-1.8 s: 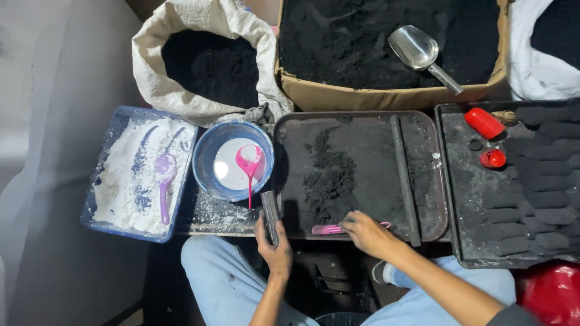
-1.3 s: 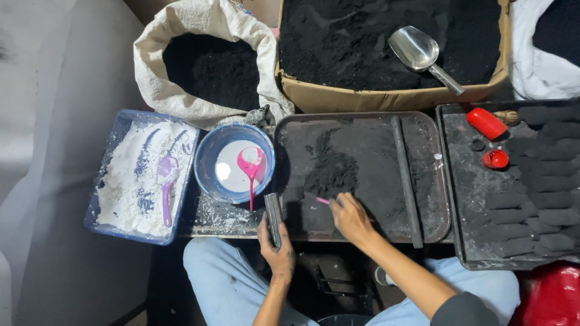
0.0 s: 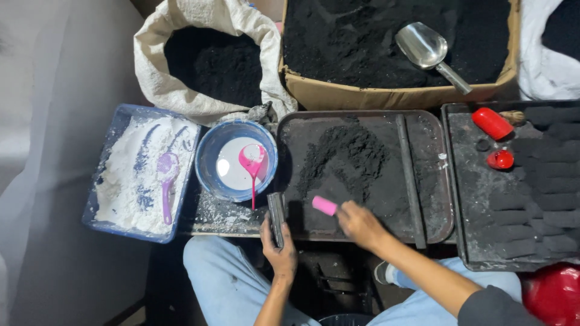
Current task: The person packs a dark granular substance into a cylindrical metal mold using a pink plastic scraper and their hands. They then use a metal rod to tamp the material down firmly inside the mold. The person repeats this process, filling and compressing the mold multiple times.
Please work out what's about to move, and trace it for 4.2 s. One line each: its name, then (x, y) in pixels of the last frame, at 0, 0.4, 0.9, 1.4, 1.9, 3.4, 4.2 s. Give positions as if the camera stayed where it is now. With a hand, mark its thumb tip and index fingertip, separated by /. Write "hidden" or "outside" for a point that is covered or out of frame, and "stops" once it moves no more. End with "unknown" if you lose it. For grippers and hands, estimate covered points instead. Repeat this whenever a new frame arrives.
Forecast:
pink plastic scraper: (339, 211) (338, 200) (331, 170) (319, 211) (330, 216) (311, 231) (307, 222)
right hand: (340, 216)/(341, 215) (342, 205)/(342, 207) (335, 173)/(335, 176) (323, 214)/(319, 212) (332, 220)/(327, 213) (312, 233)/(317, 231) (309, 225)/(307, 222)

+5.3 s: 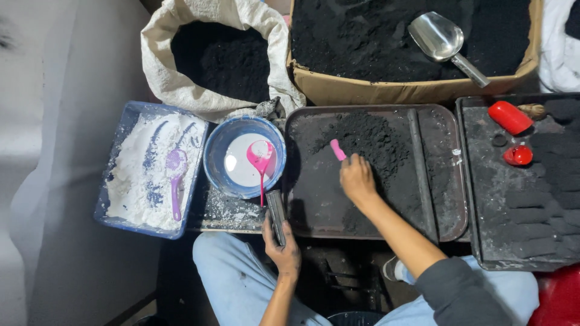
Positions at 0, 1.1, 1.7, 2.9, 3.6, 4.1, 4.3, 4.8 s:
pink plastic scraper: (343, 159) (379, 198) (361, 187) (382, 218) (421, 205) (441, 160) (441, 164) (441, 164)
cylindrical metal mold: (276, 217) (292, 214) (294, 216) (306, 212) (333, 185) (319, 186) (321, 192) (311, 197)
left hand: (284, 224)/(268, 215) (298, 221)/(285, 208) (299, 223)/(286, 212) (311, 219)/(299, 207) (336, 197)/(328, 180) (326, 193)/(311, 176) (332, 203)/(316, 180) (325, 195)/(316, 186)
right hand: (345, 163)/(350, 162) (378, 197)/(377, 196) (368, 194)/(363, 189) (382, 222)/(380, 212) (424, 199)/(425, 196) (439, 166)/(449, 158) (410, 174)/(422, 171) (356, 181)/(390, 150)

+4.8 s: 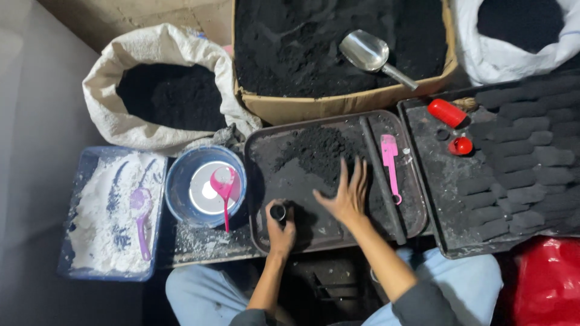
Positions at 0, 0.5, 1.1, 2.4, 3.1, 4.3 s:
cylindrical metal mold: (278, 215) (285, 209) (289, 206) (289, 209) (296, 206) (299, 206)
left hand: (291, 210)/(282, 202) (295, 203)/(288, 199) (300, 195)/(297, 201) (301, 214)/(298, 200) (308, 194)/(303, 201) (310, 198)/(306, 204)
right hand: (317, 193)/(342, 159) (325, 162)/(324, 151) (339, 172)/(326, 155) (327, 178)/(330, 147) (318, 165)/(324, 159) (332, 144)/(330, 168)

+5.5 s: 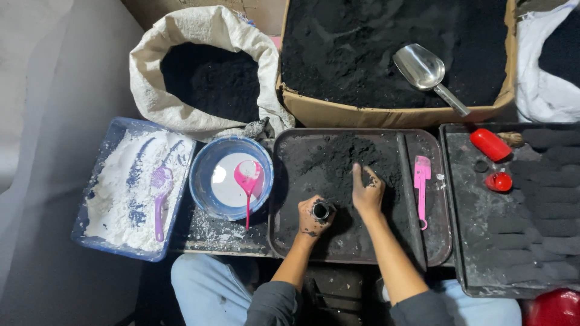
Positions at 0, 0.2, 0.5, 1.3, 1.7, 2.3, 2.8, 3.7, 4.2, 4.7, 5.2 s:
long dark tamping rod: (411, 201) (411, 201) (411, 201) (411, 201) (411, 201) (411, 201) (411, 201) (411, 201) (411, 201) (411, 196) (434, 186)
right hand: (355, 166)/(355, 179) (339, 173)/(354, 154) (334, 179)/(345, 187) (310, 198)/(305, 204) (340, 167)/(354, 146) (367, 163)/(353, 182) (319, 181)/(313, 212) (314, 210)/(315, 191) (323, 206)/(334, 203) (400, 191)/(413, 186) (437, 179)/(415, 187)

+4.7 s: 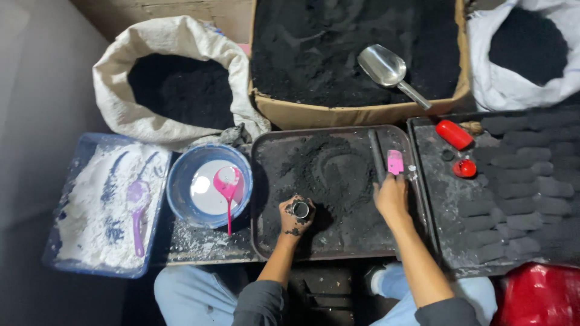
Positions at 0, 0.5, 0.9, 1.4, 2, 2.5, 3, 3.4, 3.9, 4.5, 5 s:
long dark tamping rod: (385, 188) (399, 176) (375, 193) (291, 194) (299, 193) (329, 227) (334, 233) (334, 230) (296, 203) (299, 193) (292, 195)
right hand: (376, 185)/(387, 179) (402, 169)/(384, 180) (386, 200)/(342, 205) (320, 202)/(307, 192) (318, 178)/(312, 211) (334, 213)/(347, 237) (344, 220)/(353, 246) (341, 222)/(348, 248) (281, 186)/(295, 215) (275, 177)/(294, 207) (271, 181)/(290, 208)

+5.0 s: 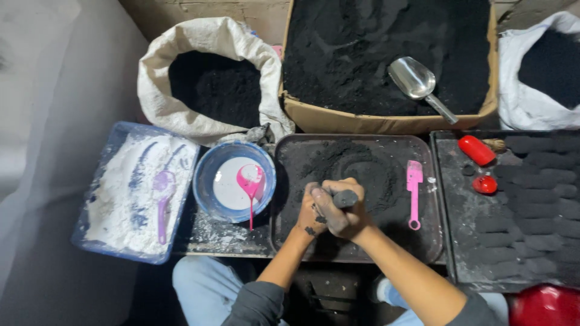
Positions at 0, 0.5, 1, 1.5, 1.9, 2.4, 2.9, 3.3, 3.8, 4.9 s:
long dark tamping rod: (336, 201) (345, 203) (362, 195) (371, 189) (360, 189) (339, 206) (338, 213) (357, 203) (319, 239) (328, 211)
left hand: (342, 207)/(327, 206) (340, 217)/(325, 195) (336, 213)/(326, 210) (333, 213)/(325, 209) (336, 210)/(324, 210) (334, 217)/(326, 213) (328, 206)/(334, 207) (329, 220)/(325, 207) (330, 219)/(325, 210) (332, 216)/(326, 208)
right hand: (314, 186)/(329, 213) (322, 186)/(335, 217) (341, 169)/(351, 210) (360, 156)/(366, 199) (348, 158)/(353, 194) (312, 197)/(325, 220) (309, 200)/(318, 209) (336, 184)/(347, 218) (288, 223)/(316, 242) (301, 190)/(318, 222)

